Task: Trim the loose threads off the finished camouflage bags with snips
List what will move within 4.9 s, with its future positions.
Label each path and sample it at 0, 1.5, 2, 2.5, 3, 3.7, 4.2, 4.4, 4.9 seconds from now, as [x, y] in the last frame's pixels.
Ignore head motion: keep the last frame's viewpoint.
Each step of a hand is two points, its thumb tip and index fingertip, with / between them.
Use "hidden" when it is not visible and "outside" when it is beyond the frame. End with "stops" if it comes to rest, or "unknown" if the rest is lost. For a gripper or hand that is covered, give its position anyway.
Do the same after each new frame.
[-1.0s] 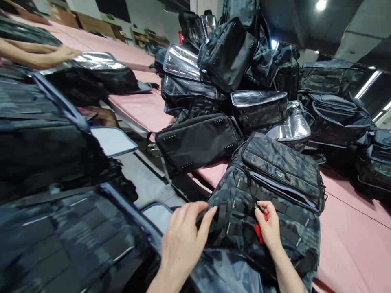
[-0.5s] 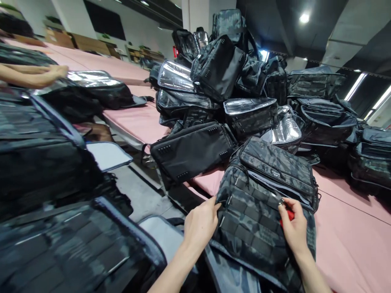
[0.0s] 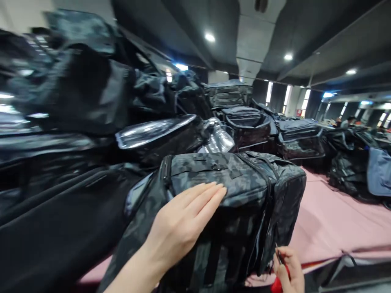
camouflage backpack: [223, 216] [233, 221] [232, 221] [234, 220] [233, 220] [233, 222] [235, 225] [232, 226] [232, 229]
red-handled thread snips: hidden [242, 204] [244, 205] [245, 199] [240, 209] [240, 217] [240, 220] [241, 218] [248, 205]
left hand: [207, 209]/[228, 195] [214, 222]/[217, 219] [212, 226]/[214, 211] [220, 220]/[220, 219] [212, 224]/[213, 227] [212, 228]/[208, 233] [204, 224]/[193, 247] [206, 219]/[204, 217] [207, 212]/[209, 212]

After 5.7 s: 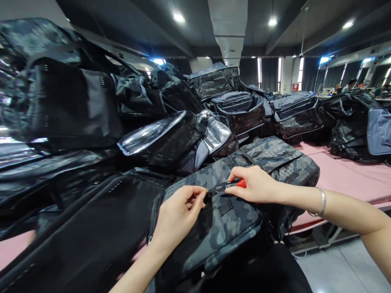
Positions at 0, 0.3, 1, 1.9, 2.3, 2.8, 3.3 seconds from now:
red-handled thread snips: [235, 184] [227, 188] [235, 175] [230, 189] [234, 176] [239, 172] [232, 185]
left hand: [206, 194]/[205, 196] [202, 196]/[203, 197] [211, 197]/[212, 201] [204, 195]/[203, 204] [208, 195]/[213, 195] [214, 193]/[214, 198] [210, 194]/[211, 194]
right hand: [225, 193]/[229, 185] [219, 196]/[224, 189] [224, 180]/[228, 179] [221, 194]/[225, 192] [225, 180]/[228, 177] [228, 176]/[231, 172] [224, 192]/[228, 184]

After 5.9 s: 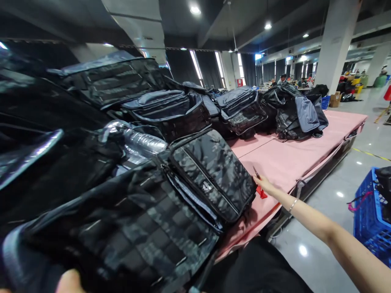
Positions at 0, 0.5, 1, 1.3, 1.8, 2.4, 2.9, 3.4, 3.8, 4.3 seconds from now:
camouflage backpack: [162, 203] [164, 207] [170, 225] [157, 251] [140, 270] [145, 259] [157, 243] [166, 240] [163, 237] [162, 234]
red-handled thread snips: [260, 184] [256, 187] [245, 224] [241, 285] [219, 249] [221, 221] [238, 195] [243, 237] [213, 286] [211, 279]
right hand: [251, 174]/[250, 177] [250, 177]/[249, 183] [248, 224]/[238, 208] [241, 279]/[220, 270] [212, 254]/[206, 244] [214, 228]/[212, 223] [233, 201]/[227, 198] [232, 239]/[231, 233] [211, 292]/[207, 284] [209, 279]/[209, 277]

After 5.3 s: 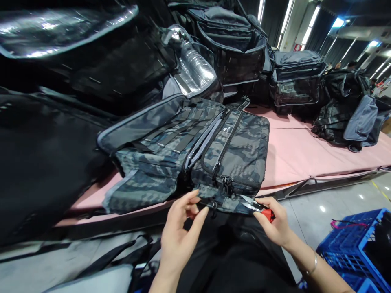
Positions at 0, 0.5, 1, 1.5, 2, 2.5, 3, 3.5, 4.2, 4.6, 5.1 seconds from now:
red-handled thread snips: [261, 210] [255, 214] [243, 214] [233, 212] [233, 212] [241, 212] [240, 216] [241, 217] [247, 215] [278, 204] [273, 205]
left hand: [203, 210]/[200, 199] [210, 202]/[211, 207] [207, 203]/[209, 208] [208, 201]/[209, 206] [208, 201]/[209, 206] [215, 211]/[206, 208] [200, 211]/[196, 217] [210, 209]/[213, 205] [192, 216]/[191, 227] [220, 220]/[223, 205] [245, 223]/[252, 216]
right hand: [256, 214]/[256, 203] [250, 218]/[250, 209] [240, 219]/[238, 210] [232, 215]/[229, 209] [232, 216]/[228, 210] [239, 216]/[237, 207] [238, 219]/[236, 209] [238, 222]/[235, 211] [242, 221]/[241, 209] [279, 202]/[275, 196] [272, 205]/[269, 198]

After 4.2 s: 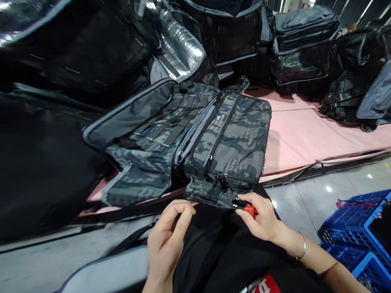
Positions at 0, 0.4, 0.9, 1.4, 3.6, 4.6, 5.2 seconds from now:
camouflage backpack: [192, 140] [191, 141] [193, 141] [195, 140] [216, 129] [218, 125] [238, 124]
red-handled thread snips: [245, 207] [279, 193] [274, 195] [266, 205] [288, 140] [295, 107] [319, 87]
left hand: [186, 210]/[188, 220] [218, 211]/[220, 197] [244, 213]/[251, 207] [240, 212]/[244, 215] [222, 183]/[219, 153] [227, 157]/[222, 138] [134, 179]/[127, 166]
right hand: [240, 213]/[239, 200] [280, 191]/[276, 185] [272, 195]/[269, 187] [269, 207]/[264, 202] [287, 129]/[284, 127] [284, 101]/[278, 96] [315, 75]/[309, 86]

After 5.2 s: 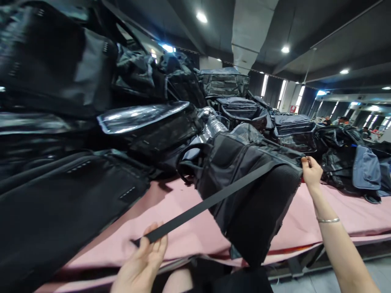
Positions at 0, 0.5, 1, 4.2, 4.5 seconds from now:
camouflage backpack: [250, 187] [258, 183] [262, 184] [276, 202] [268, 194]
red-handled thread snips: [309, 164] [319, 163] [317, 168] [318, 223] [310, 212]
left hand: [153, 239]/[155, 223] [188, 238]/[189, 229] [236, 238]/[250, 248] [161, 208]/[156, 203] [175, 209]/[174, 211]
right hand: [303, 157]/[302, 162] [313, 157]/[315, 166] [314, 156]/[316, 166] [312, 225]/[313, 218] [304, 212]/[304, 206]

